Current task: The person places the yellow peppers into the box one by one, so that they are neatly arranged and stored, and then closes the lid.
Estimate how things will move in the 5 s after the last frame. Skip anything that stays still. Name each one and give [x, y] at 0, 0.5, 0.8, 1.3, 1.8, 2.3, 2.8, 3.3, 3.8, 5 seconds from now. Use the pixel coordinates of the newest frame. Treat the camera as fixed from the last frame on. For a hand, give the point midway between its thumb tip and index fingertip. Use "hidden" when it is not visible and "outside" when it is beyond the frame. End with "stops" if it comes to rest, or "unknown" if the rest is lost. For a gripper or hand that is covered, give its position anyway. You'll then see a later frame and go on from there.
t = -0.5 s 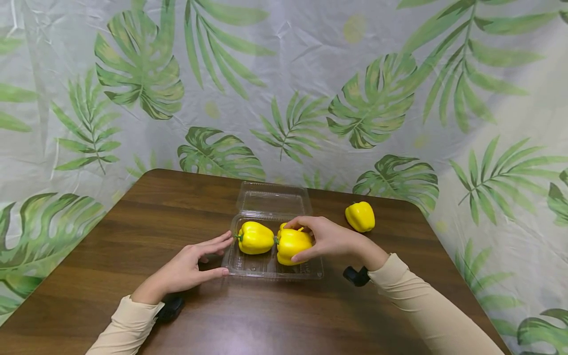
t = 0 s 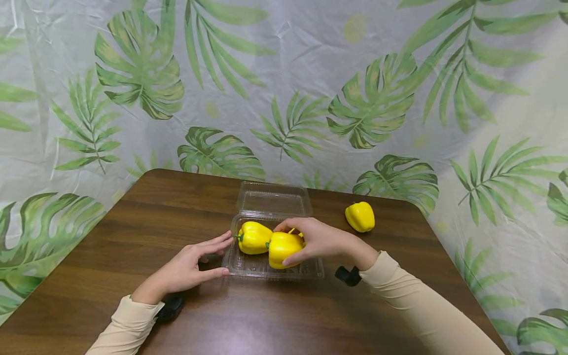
yellow bell pepper: [286, 250] [278, 253] [275, 254] [270, 255] [266, 256] [261, 257] [260, 256] [259, 258] stops
right hand: [282, 247] [274, 249] [272, 249] [267, 251] [263, 252] [259, 253] [258, 254] [259, 255] [257, 254] [263, 248]

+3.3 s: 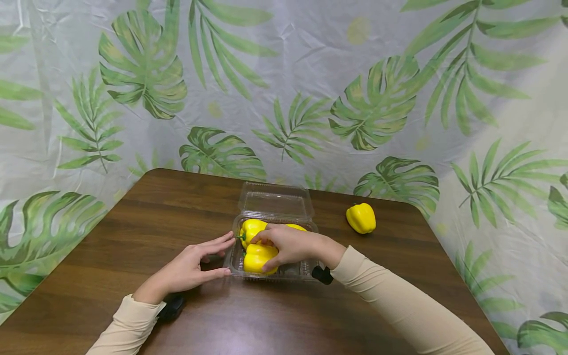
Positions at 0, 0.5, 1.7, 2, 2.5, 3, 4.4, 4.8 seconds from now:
right hand: [261, 256] [259, 254] [264, 248] [277, 237] [305, 218] [331, 202] [367, 205] [367, 208]

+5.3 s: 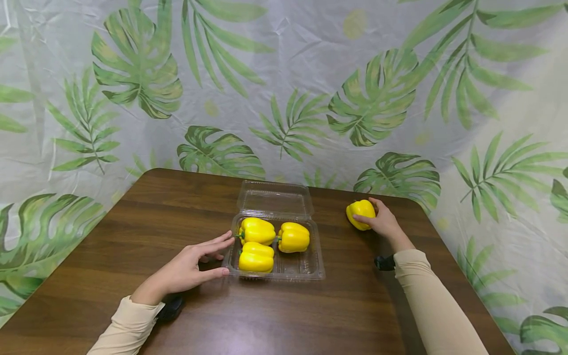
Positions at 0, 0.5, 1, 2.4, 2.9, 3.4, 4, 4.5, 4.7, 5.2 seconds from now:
yellow bell pepper: [360, 215] [361, 215] [361, 216] [350, 219] [341, 223] [334, 227] [327, 236] [319, 240] [318, 242] [314, 246]
right hand: [366, 205] [365, 207] [365, 207] [352, 211] [343, 214] [335, 219] [325, 228] [318, 235] [316, 236] [313, 240]

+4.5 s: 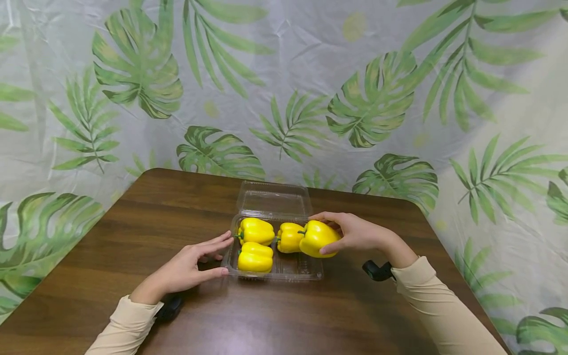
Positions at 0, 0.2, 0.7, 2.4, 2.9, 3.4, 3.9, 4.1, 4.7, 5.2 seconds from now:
yellow bell pepper: [319, 239] [318, 241] [315, 245] [298, 257] stops
right hand: [317, 235] [315, 236] [312, 240] [293, 254] stops

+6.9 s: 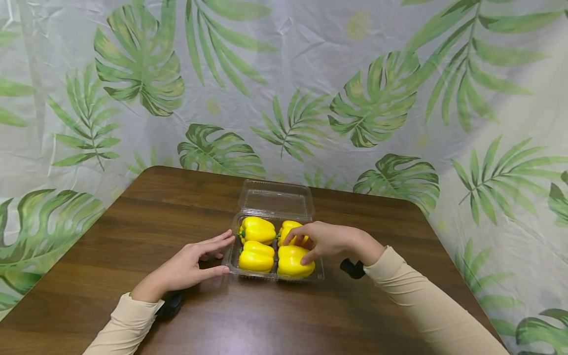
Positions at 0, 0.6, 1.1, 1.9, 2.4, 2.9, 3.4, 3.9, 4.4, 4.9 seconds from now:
yellow bell pepper: [296, 261] [296, 261] [296, 260] [311, 257] stops
right hand: [297, 254] [296, 254] [297, 253] [313, 229] [323, 215] [321, 217] [319, 218] [320, 211] [322, 201] [324, 194]

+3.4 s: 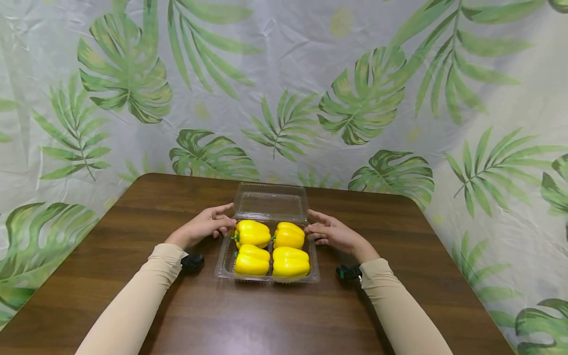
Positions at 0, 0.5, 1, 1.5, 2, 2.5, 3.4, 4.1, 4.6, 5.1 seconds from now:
left hand: [239, 211] [238, 203] [238, 194] [236, 187] [234, 180] [233, 186] [224, 227] [229, 245] [233, 241] [236, 234]
right hand: [313, 218] [314, 211] [315, 201] [317, 194] [321, 188] [325, 192] [328, 234] [326, 250] [319, 245] [318, 239]

